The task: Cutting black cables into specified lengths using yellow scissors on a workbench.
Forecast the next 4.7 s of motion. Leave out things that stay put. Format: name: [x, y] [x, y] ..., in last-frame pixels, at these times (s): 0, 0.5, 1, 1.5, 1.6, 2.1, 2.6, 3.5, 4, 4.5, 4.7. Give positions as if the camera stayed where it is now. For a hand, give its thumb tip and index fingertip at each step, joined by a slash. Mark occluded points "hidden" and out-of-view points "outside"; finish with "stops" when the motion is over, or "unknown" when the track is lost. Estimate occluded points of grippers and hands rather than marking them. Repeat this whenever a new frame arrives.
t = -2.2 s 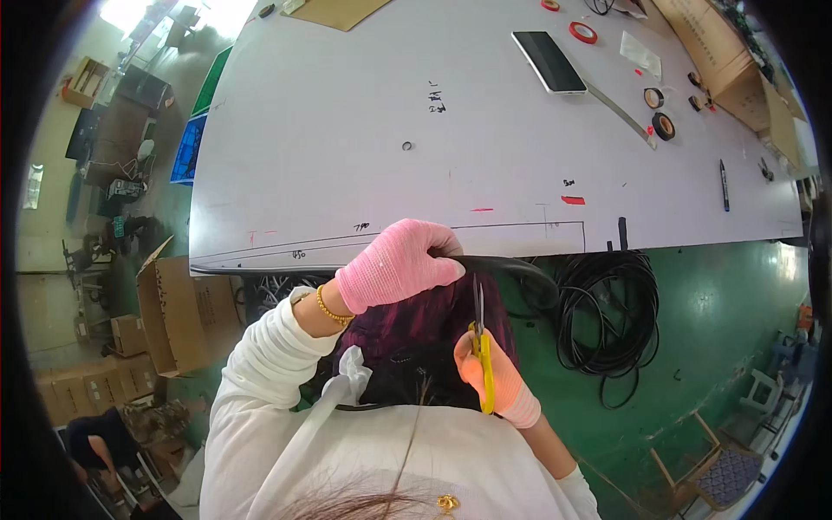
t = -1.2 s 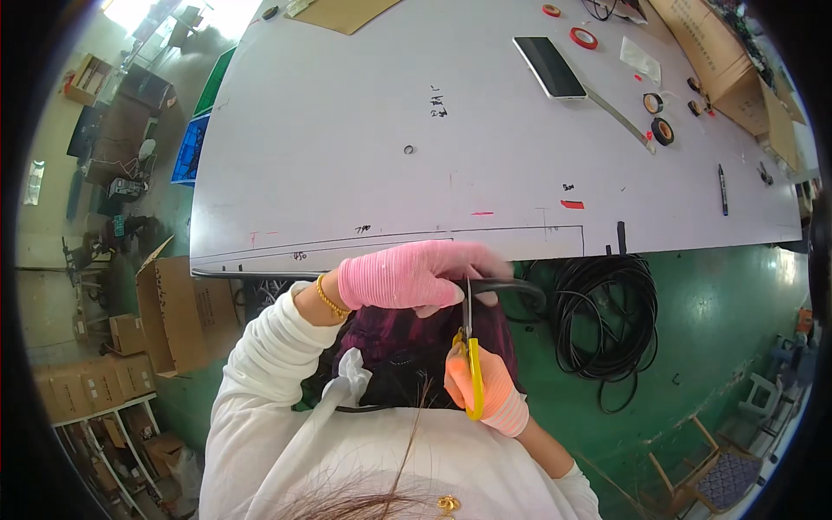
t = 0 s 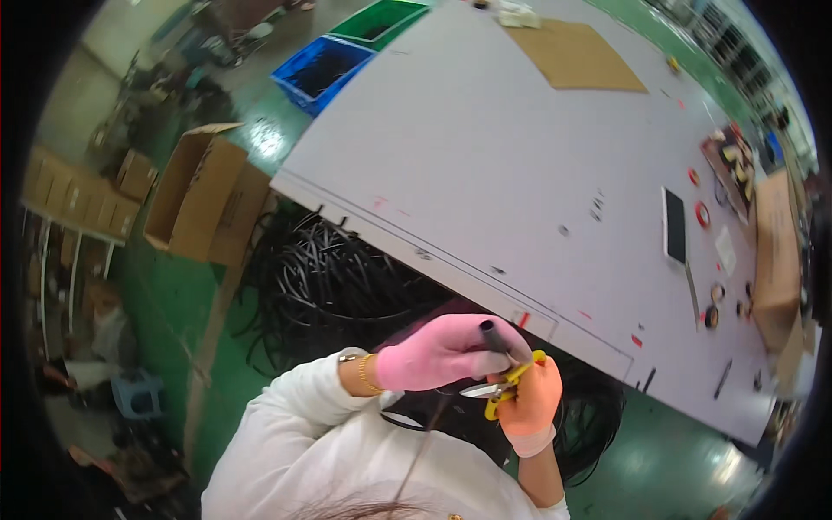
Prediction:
yellow-handled scissors: [507, 383] [525, 335] [529, 316] [525, 310] [523, 308] [524, 304] [526, 315] [579, 326] [562, 322] [558, 317] [555, 313]
long black cable: [495, 341] [381, 216] [403, 225] [395, 223] [393, 224] [395, 227] [398, 241] [449, 275] [447, 281] [500, 308] [449, 269]
left hand: [493, 362]/[519, 351] [289, 171]/[301, 162] [357, 176]/[343, 191] [349, 175]/[336, 190] [349, 176]/[337, 191] [348, 180]/[338, 193] [345, 189]/[332, 198] [319, 176]/[298, 185] [317, 177]/[296, 185] [474, 283]/[486, 261] [537, 336]/[544, 316]
right hand: [491, 374]/[508, 366] [539, 338]/[522, 306] [527, 322]/[510, 302] [528, 312]/[507, 294] [533, 309]/[505, 290] [531, 301]/[505, 288] [520, 321]/[510, 301] [564, 336]/[571, 343] [563, 333]/[575, 332] [558, 332]/[574, 326] [558, 326]/[573, 325]

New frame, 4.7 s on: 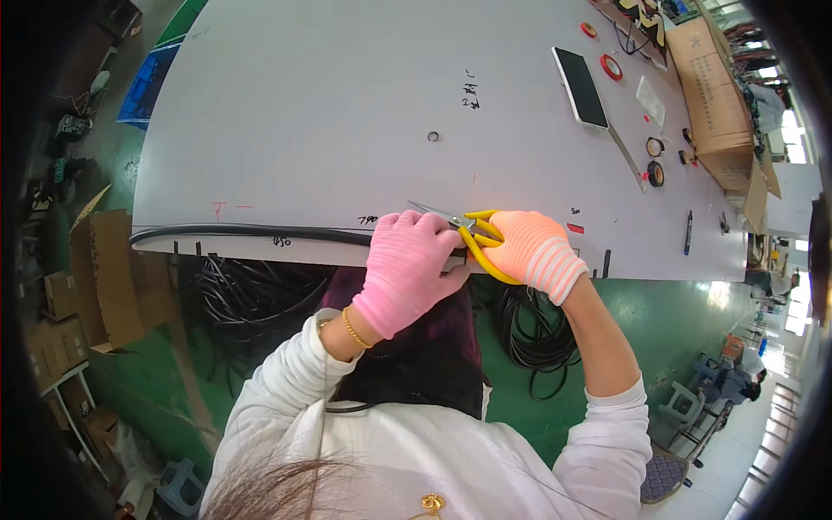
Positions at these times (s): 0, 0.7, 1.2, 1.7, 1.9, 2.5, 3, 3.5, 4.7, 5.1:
yellow-handled scissors: [468, 229] [495, 242] [468, 346] [471, 341] [474, 342] [531, 358] [468, 331] [444, 286] [364, 223] [317, 214]
long black cable: [325, 235] [335, 244] [513, 272] [517, 280] [518, 280] [505, 301] [460, 293] [233, 268] [260, 191] [238, 219]
left hand: [455, 266]/[453, 242] [452, 258]/[445, 243] [464, 275]/[458, 264] [469, 286]/[462, 276] [468, 285]/[471, 271] [469, 304]/[509, 297] [253, 294]/[262, 224] [284, 267]/[324, 265] [173, 295]/[145, 307] [201, 199]/[188, 201]
right hand: [477, 245]/[495, 234] [490, 261]/[507, 255] [442, 361]/[444, 346] [454, 342]/[443, 344] [455, 345]/[446, 350] [493, 342]/[497, 330] [447, 333]/[460, 307] [406, 291]/[403, 245] [339, 231]/[331, 222] [301, 226]/[297, 220]

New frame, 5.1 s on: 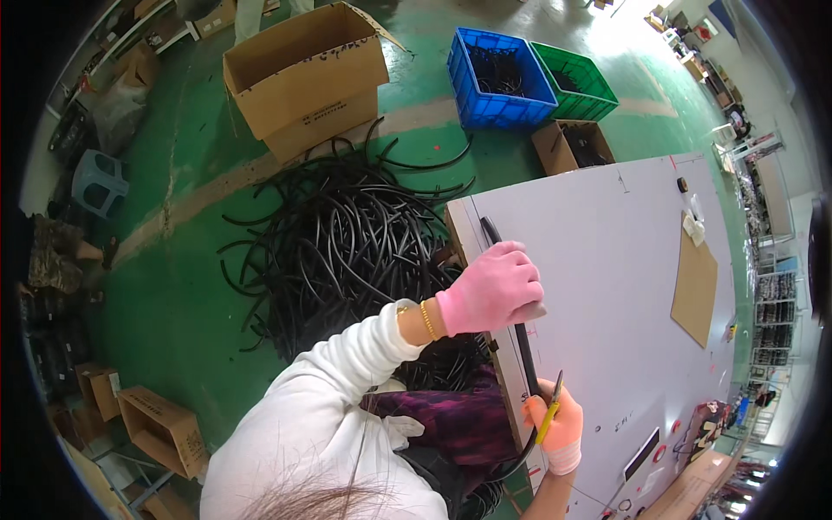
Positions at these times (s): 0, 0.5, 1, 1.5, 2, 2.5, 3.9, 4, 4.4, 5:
yellow-handled scissors: [551, 409] [554, 379] [550, 377] [544, 374] [536, 373] [521, 360] [547, 477] [546, 477] [541, 471] [542, 464]
long black cable: [524, 344] [520, 323] [518, 321] [516, 321] [511, 320] [499, 304] [513, 404] [513, 405] [509, 404] [513, 388]
left hand: [535, 305]/[532, 293] [529, 265]/[508, 264] [527, 261]/[507, 264] [522, 259]/[507, 261] [526, 258]/[501, 255] [521, 249]/[491, 247] [476, 201]/[458, 198] [478, 201]/[460, 199] [478, 202]/[458, 199] [526, 450]/[543, 442]
right hand: [536, 399]/[533, 387] [537, 378]/[533, 367] [535, 376]/[534, 367] [533, 374]/[533, 367] [526, 372]/[534, 374] [515, 365]/[533, 372] [535, 481]/[544, 488] [535, 480]/[544, 487] [533, 478]/[543, 477] [536, 475]/[543, 473]

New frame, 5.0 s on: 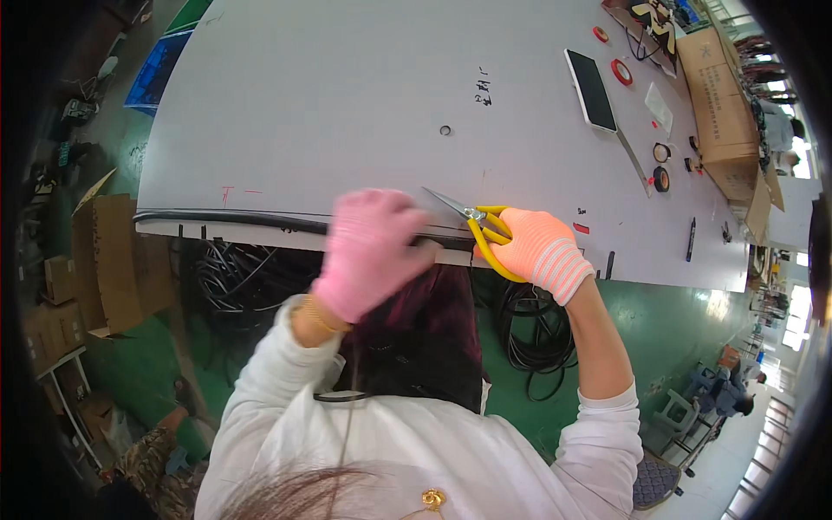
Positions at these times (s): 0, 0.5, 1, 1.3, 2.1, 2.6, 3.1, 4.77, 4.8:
yellow-handled scissors: [477, 224] [472, 218] [514, 336] [469, 333] [472, 342] [519, 315] [437, 288] [361, 216] [361, 216]
long black cable: [306, 225] [324, 228] [503, 257] [521, 271] [540, 286] [500, 289] [403, 244] [245, 194] [245, 195]
cut length of black cable: hidden hidden [300, 234] [304, 247] [290, 258] [224, 265] hidden hidden hidden
left hand: [414, 241]/[414, 216] [465, 251]/[453, 232] [457, 259]/[449, 246] [467, 274]/[462, 263] [468, 302]/[508, 292] [471, 309]/[510, 290] [345, 315]/[353, 269] [194, 173]/[193, 189] [193, 173]/[192, 190]
right hand: [480, 242]/[501, 226] [481, 240]/[499, 229] [492, 335]/[494, 329] [442, 345]/[444, 334] [447, 342]/[445, 354] [507, 303]/[515, 286] [415, 286]/[416, 267] [350, 233]/[341, 205] [350, 233]/[342, 205]

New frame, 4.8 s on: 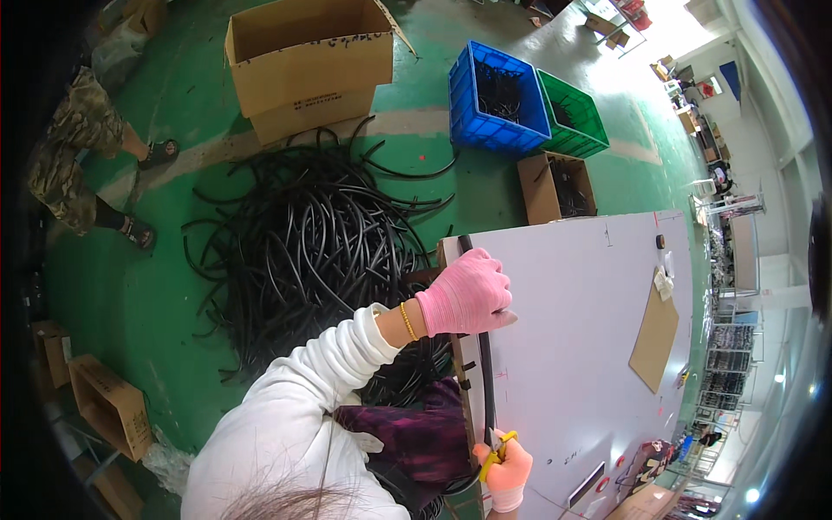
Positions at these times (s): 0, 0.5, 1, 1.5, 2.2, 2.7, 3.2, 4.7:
yellow-handled scissors: [497, 454] [496, 451] [466, 454] [497, 511] [493, 491] [493, 486] [493, 484] outside
long black cable: [487, 364] [483, 363] [467, 375] [479, 435] [470, 431] [480, 424] [482, 430] outside
left hand: [508, 316]/[488, 309] [505, 308]/[482, 304] [478, 290]/[469, 287] [471, 253]/[456, 248] [466, 241]/[449, 234] [479, 487]/[493, 481] [479, 492]/[491, 483] [484, 517]/[484, 508]
right hand: [479, 448]/[494, 433] [472, 448]/[490, 435] [457, 458]/[473, 448] [487, 513]/[486, 512] [487, 498]/[497, 501] [491, 496]/[497, 495] [489, 496]/[496, 495] outside

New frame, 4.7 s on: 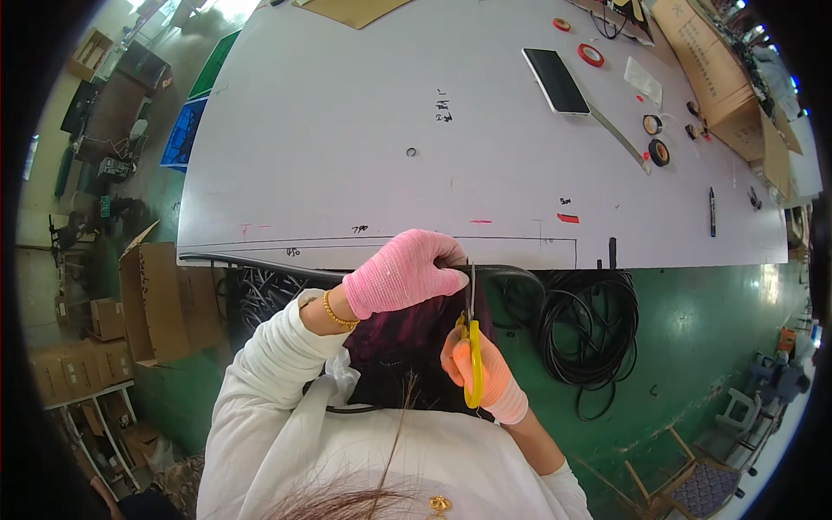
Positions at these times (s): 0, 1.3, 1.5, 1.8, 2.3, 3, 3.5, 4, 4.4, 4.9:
yellow-handled scissors: [472, 338] [439, 301] [384, 286] [363, 267] [360, 240] [339, 232] [394, 271] [489, 242] [476, 241] [462, 239]
long black cable: [510, 272] [411, 265] [317, 255] [233, 248] [264, 236] [259, 236] [275, 256] [329, 248] [337, 254] [343, 256]
left hand: [453, 280]/[449, 271] [294, 299]/[290, 264] [280, 278]/[290, 256] [178, 251]/[181, 238] [221, 216]/[219, 236] [218, 216]/[216, 237] [209, 231]/[205, 241] [205, 229]/[198, 244] [204, 230]/[196, 247] [283, 239]/[276, 227]
right hand: [453, 346]/[445, 349] [411, 297]/[405, 282] [370, 292]/[360, 272] [360, 277]/[341, 255] [357, 256]/[350, 242] [334, 244]/[332, 240] [383, 290]/[390, 273] [482, 256]/[496, 257] [484, 253]/[499, 244] [475, 249]/[494, 244]

